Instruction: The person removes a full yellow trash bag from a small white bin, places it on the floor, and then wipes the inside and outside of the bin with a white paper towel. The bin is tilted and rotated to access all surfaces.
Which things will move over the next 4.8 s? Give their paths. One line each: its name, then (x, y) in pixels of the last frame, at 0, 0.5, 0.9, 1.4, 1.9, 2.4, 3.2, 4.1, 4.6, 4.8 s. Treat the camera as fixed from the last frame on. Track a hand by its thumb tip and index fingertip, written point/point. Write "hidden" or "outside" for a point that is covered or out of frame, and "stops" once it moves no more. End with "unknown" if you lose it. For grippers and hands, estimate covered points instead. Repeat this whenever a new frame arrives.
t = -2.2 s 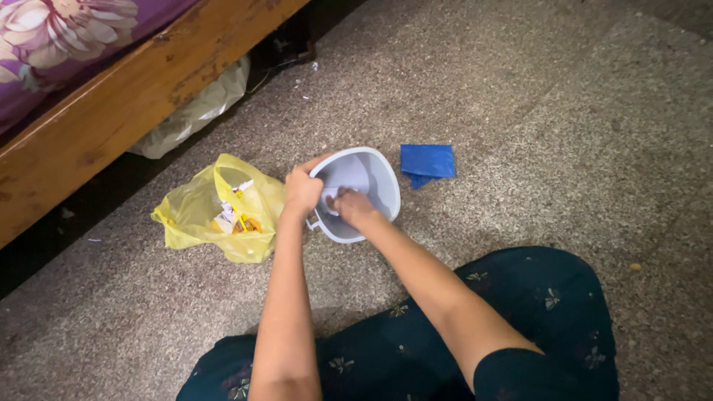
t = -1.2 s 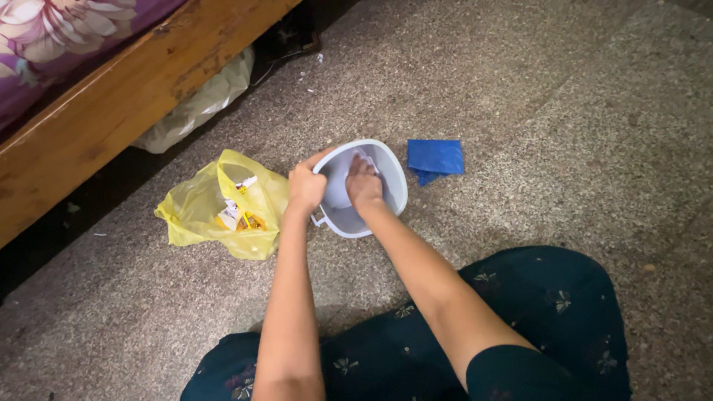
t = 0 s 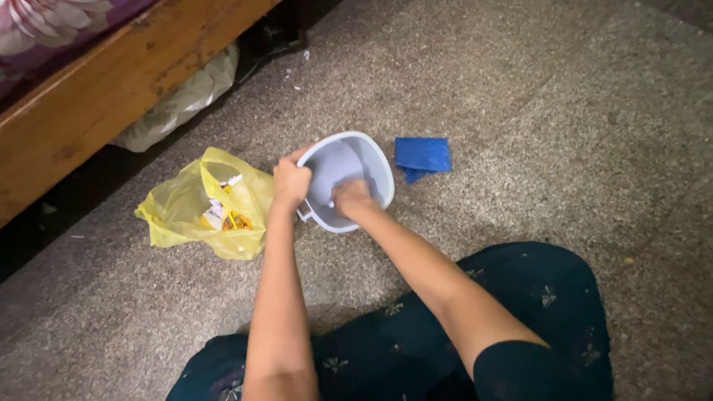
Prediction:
small white dotted pedal bin: (345, 182) (355, 190) (356, 191) (358, 191) (358, 189) (343, 179) (328, 173) (328, 177) stops
white paper towel: (332, 203) (333, 208) (337, 211) (340, 207) (336, 208) (317, 202) (337, 193) (352, 178) (304, 210) (328, 219)
left hand: (302, 174)/(315, 146) (317, 176)/(330, 148) (323, 179)/(336, 149) (325, 182)/(338, 149) (321, 182)/(332, 151) (306, 167)/(287, 133) (290, 179)/(283, 150) stops
right hand: (339, 203)/(339, 201) (341, 204)/(344, 205) (345, 212)/(334, 209) (339, 209)/(330, 203) (333, 213)/(340, 225) (309, 209)/(314, 202) (324, 223)/(307, 202) (334, 216)/(344, 205) (302, 215)/(311, 213) (331, 218)/(326, 208)

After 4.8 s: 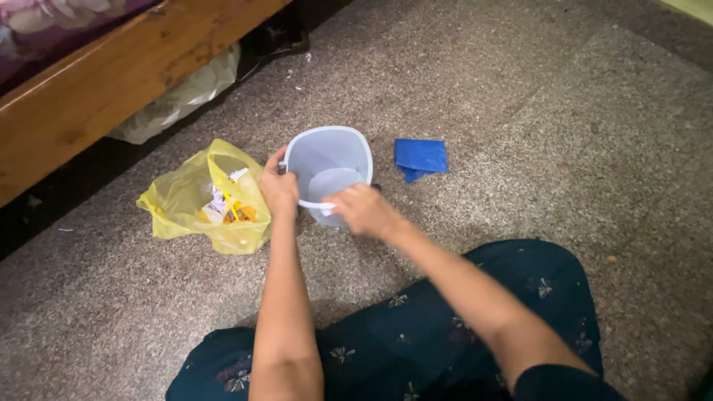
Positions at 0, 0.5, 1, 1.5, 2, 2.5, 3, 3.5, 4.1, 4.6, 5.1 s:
small white dotted pedal bin: (329, 175) (333, 165) (335, 160) (336, 162) (335, 160) (338, 163) (333, 166) (333, 167) (331, 165) (334, 167) (331, 162)
white paper towel: (328, 211) (323, 195) (348, 186) (324, 196) (322, 195) (348, 193) (342, 196) (319, 198) (319, 197) (335, 195) (333, 194)
right hand: (331, 210)/(326, 200) (323, 205)/(337, 195) (359, 182)/(356, 176) (333, 200)/(333, 189) (327, 198)/(334, 193) (359, 188)/(357, 184) (350, 193)/(352, 187) (327, 199)/(328, 195) (327, 196)/(331, 193) (341, 193)/(344, 187) (350, 189)/(342, 184)

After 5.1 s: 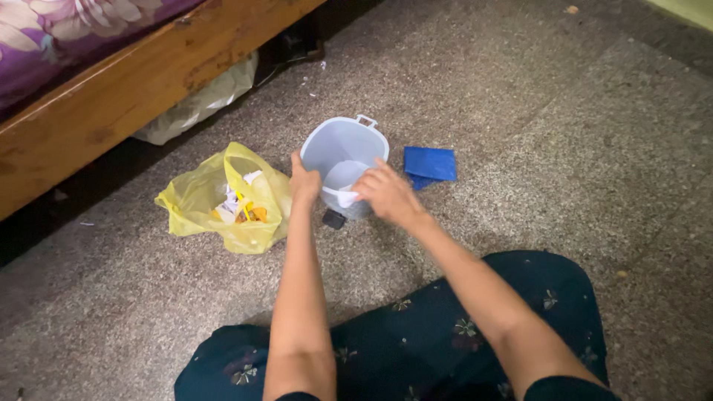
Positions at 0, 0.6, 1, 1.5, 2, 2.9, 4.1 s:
white paper towel: (346, 197) (336, 193) (362, 178) (360, 190) (333, 205) (346, 203) (368, 172)
right hand: (363, 193)/(355, 188) (342, 199)/(344, 185) (362, 184)/(360, 181) (369, 188)/(362, 185) (346, 208)/(344, 204) (356, 203)/(350, 197) (388, 189)/(375, 187)

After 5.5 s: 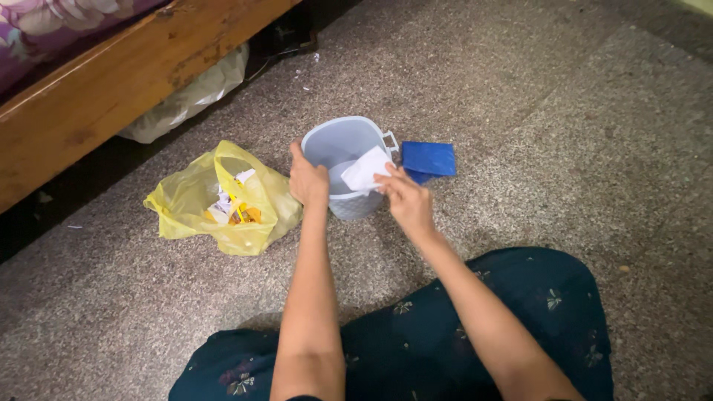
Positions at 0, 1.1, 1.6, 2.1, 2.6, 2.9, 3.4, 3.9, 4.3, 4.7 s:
small white dotted pedal bin: (348, 167) (348, 168) (348, 169) (352, 168) (354, 168) (355, 167) (346, 175) (327, 171) (360, 182) (364, 176)
white paper towel: (367, 169) (349, 128) (330, 130) (315, 139) (355, 127) (366, 131) (362, 145) (401, 144) (395, 155) (344, 199)
left hand: (318, 167)/(300, 141) (317, 166)/(304, 138) (318, 166)/(303, 136) (318, 165)/(307, 137) (319, 165)/(309, 133) (320, 165)/(309, 136) (321, 163)/(303, 150) (358, 176)/(342, 173) (321, 173)/(333, 179) (317, 181)/(334, 184)
right hand: (387, 181)/(377, 178) (352, 126)/(352, 123) (333, 125)/(333, 122) (329, 135)/(316, 134) (362, 124)/(363, 119) (378, 136)/(377, 130) (380, 154)/(381, 152) (423, 147)/(405, 144) (408, 162)/(407, 168) (346, 214)/(334, 189)

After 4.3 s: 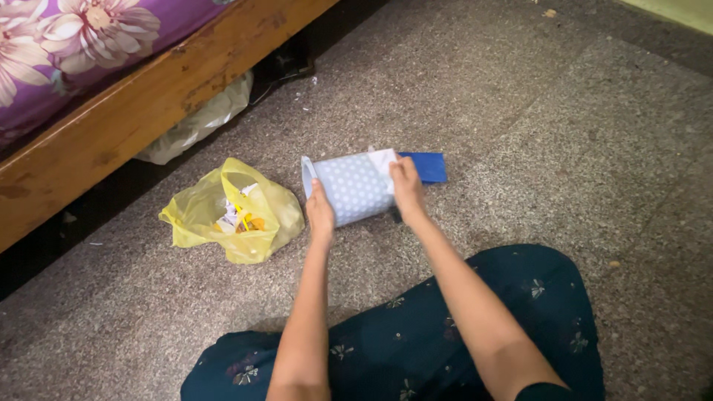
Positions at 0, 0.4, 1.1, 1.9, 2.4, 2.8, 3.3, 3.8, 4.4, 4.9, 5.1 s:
small white dotted pedal bin: (351, 188) (355, 183) (355, 193) (353, 195) (356, 192) (358, 203) (350, 192) (349, 197) (347, 200) (345, 188) (354, 187)
white paper towel: (383, 162) (336, 204) (349, 191) (374, 167) (368, 176) (390, 191) (379, 156) (351, 176) (356, 194) (366, 156) (378, 164)
left hand: (314, 181)/(326, 187) (311, 189)/(328, 192) (316, 195)/(325, 199) (316, 196)/(327, 206) (315, 197)/(327, 205) (311, 189)/(322, 192) (309, 189)/(315, 192) (311, 209)/(314, 212) (301, 188)/(313, 193) (314, 195)/(313, 197) (344, 212)/(329, 204)
right hand: (395, 168)/(395, 174) (339, 218)/(327, 195) (342, 210)/(334, 192) (369, 178)/(361, 166) (361, 192)/(349, 180) (375, 208)/(366, 192) (364, 180)/(360, 166) (345, 197)/(332, 182) (354, 214)/(335, 196) (359, 175)/(347, 156) (362, 174)/(359, 158)

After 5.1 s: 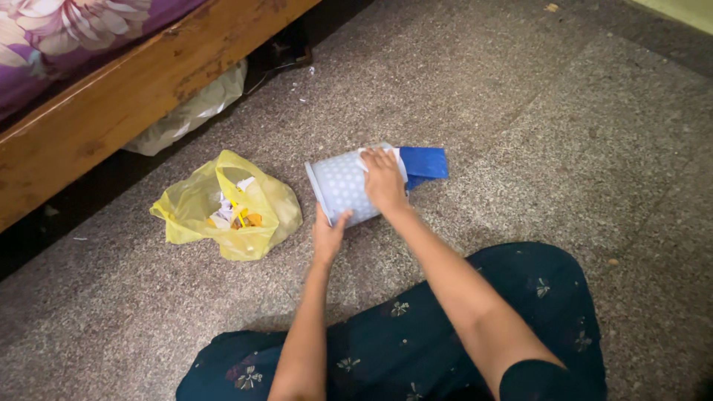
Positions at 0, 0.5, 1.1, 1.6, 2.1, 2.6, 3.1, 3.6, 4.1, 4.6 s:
small white dotted pedal bin: (356, 184) (362, 184) (361, 191) (360, 188) (360, 189) (360, 187) (359, 183) (361, 196) (361, 187) (342, 175)
white paper towel: (382, 160) (382, 166) (391, 176) (337, 182) (374, 164) (388, 167) (364, 161) (381, 187) (382, 174) (382, 162)
left hand: (346, 209)/(331, 201) (355, 220)/(332, 204) (322, 183)/(323, 190) (319, 190)/(324, 194) (320, 190)/(325, 198) (322, 192)/(325, 200) (324, 197)/(323, 198) (310, 182)/(327, 187) (329, 194)/(332, 194) (319, 192)/(317, 186)
right hand: (365, 170)/(363, 154) (368, 179)/(362, 161) (374, 190)/(369, 170) (327, 196)/(320, 185) (364, 177)/(356, 161) (375, 177)/(365, 160) (369, 178)/(347, 161) (374, 207)/(358, 186) (367, 190)/(356, 169) (372, 179)/(359, 156)

